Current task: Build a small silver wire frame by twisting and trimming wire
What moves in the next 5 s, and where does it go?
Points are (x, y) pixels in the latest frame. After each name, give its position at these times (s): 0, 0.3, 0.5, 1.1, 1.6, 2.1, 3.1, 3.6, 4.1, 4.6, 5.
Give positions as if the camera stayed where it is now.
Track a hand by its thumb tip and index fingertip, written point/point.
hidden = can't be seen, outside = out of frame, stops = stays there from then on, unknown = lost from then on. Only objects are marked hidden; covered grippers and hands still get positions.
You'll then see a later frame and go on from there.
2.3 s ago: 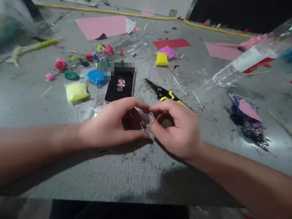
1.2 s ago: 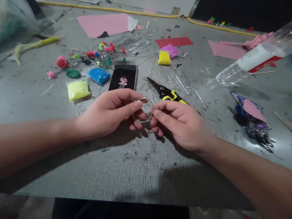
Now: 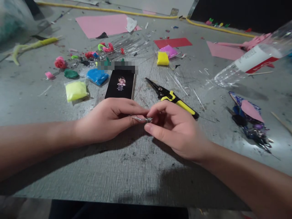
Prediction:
silver wire ring frame: (142, 119) (144, 116) (145, 116) (147, 117) (147, 121) (146, 114) (149, 113) (143, 111) (141, 109) (141, 111) (139, 113)
left hand: (145, 119)/(154, 124) (144, 118)/(149, 115) (144, 119)/(150, 117) (142, 115)/(140, 124) (144, 123)/(138, 132) (141, 111)/(143, 104) (145, 128)/(148, 107) (143, 113)/(143, 116) (143, 109)/(141, 119) (143, 110)/(141, 119) (142, 112)/(140, 120)
right hand: (144, 127)/(149, 120) (145, 128)/(153, 126) (148, 124)/(156, 126) (153, 117)/(151, 117) (157, 118)/(155, 127) (155, 114)/(148, 109) (156, 113)/(151, 111) (150, 117)/(153, 128) (147, 112)/(145, 118) (149, 113)/(148, 117) (145, 119)/(147, 123)

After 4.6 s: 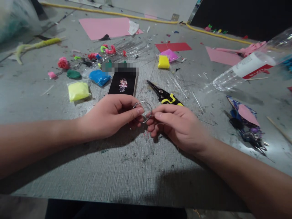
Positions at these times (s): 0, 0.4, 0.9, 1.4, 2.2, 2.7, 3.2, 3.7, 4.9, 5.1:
silver wire ring frame: (143, 112) (141, 114) (141, 113) (141, 116) (142, 114) (126, 102) (125, 101) (124, 99) (122, 104) (122, 103)
yellow and black snips: (168, 97) (168, 97) (168, 97) (168, 97) (168, 97) (170, 93) (177, 95) (158, 101) (164, 91) (176, 87)
left hand: (145, 111)/(142, 120) (144, 113)/(141, 121) (145, 113)/(141, 119) (146, 120)/(140, 118) (140, 123)/(147, 97) (129, 102)/(141, 95) (137, 99)/(138, 99) (144, 108)/(136, 104) (141, 112)/(136, 105) (137, 103)/(131, 100)
right hand: (151, 115)/(149, 118) (146, 120)/(148, 124) (147, 116)/(147, 119) (148, 122)/(148, 122) (152, 118)/(151, 120) (169, 97)/(172, 100) (169, 114)/(168, 100) (156, 122)/(153, 114) (159, 122)/(161, 109) (174, 120)/(177, 103)

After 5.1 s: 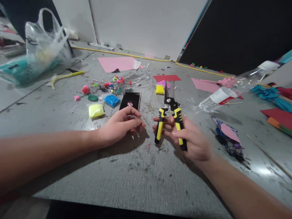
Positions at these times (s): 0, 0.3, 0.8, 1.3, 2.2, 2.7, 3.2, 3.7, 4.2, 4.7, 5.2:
yellow and black snips: (170, 112) (174, 109) (165, 125) (158, 128) (163, 127) (165, 119) (161, 131) (170, 110) (156, 126) (151, 130) (155, 129)
left hand: (143, 121)/(139, 118) (143, 120)/(138, 120) (143, 119)/(138, 119) (143, 123)/(139, 120) (145, 124)/(138, 120) (142, 120)/(138, 119) (143, 120)/(139, 119) (143, 121)/(139, 120) (142, 119)/(139, 119) (137, 125)/(138, 120) (140, 121)/(140, 121)
right hand: (170, 134)/(172, 122) (171, 132)/(171, 122) (166, 134)/(167, 130) (170, 134)/(160, 131) (167, 135)/(162, 129) (161, 134)/(160, 125) (150, 186)/(148, 129) (158, 139)/(166, 113) (159, 149)/(156, 129) (152, 164)/(155, 133) (158, 147)/(159, 133)

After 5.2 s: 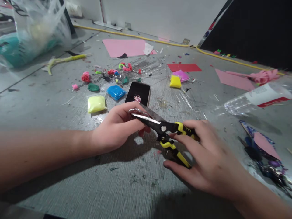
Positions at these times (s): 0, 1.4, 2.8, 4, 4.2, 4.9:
silver wire ring frame: (138, 114) (140, 118) (141, 116) (140, 119) (142, 119) (144, 121)
yellow and black snips: (168, 133) (173, 133) (174, 130) (174, 129) (174, 130) (184, 115)
left hand: (149, 123)/(151, 123) (154, 127)/(156, 126) (152, 124)/(153, 124) (154, 123)/(155, 126) (156, 123)/(156, 127) (152, 108)/(155, 122)
right hand: (170, 157)/(173, 139) (181, 149)/(175, 138) (177, 142)/(178, 138) (181, 140)/(179, 137) (178, 139)/(180, 140) (179, 123)/(191, 127)

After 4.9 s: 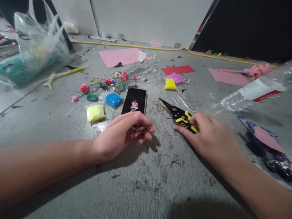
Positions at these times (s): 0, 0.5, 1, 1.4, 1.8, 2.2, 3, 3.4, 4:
silver wire ring frame: (141, 127) (149, 129) (157, 140) (162, 143) (161, 144) (155, 138) (151, 127) (153, 127) (153, 130)
left hand: (147, 113)/(152, 126) (160, 143)/(156, 122) (161, 152)/(163, 127) (159, 143)/(161, 138) (160, 146)/(159, 144) (155, 139)/(154, 136) (153, 127)/(151, 125) (158, 132)/(150, 128) (160, 139)/(144, 137)
right hand: (177, 125)/(190, 127) (184, 130)/(183, 131) (162, 148)/(163, 156) (169, 143)/(173, 162) (167, 143)/(178, 164) (182, 130)/(175, 129) (179, 137)/(174, 141) (173, 142)/(172, 136) (169, 144)/(170, 144)

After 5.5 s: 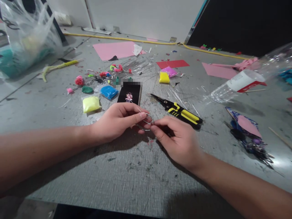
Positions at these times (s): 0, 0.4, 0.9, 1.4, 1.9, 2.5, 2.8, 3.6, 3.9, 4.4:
silver wire ring frame: (145, 122) (149, 123) (152, 128) stops
left hand: (147, 115)/(149, 118) (149, 122)/(152, 119) (146, 122)/(151, 119) (145, 123)/(150, 119) (146, 125)/(151, 122) (146, 122)/(151, 118) (147, 121)/(149, 118) (148, 123)/(151, 120) (149, 124)/(153, 120) (150, 126)/(152, 125)
right hand: (151, 128)/(151, 129) (158, 124)/(157, 131) (160, 126)/(161, 133) (160, 126)/(161, 133) (160, 128)/(160, 135) (162, 125)/(162, 132) (162, 126)/(162, 132) (161, 125)/(160, 130) (160, 126)/(160, 130) (158, 128)/(158, 129)

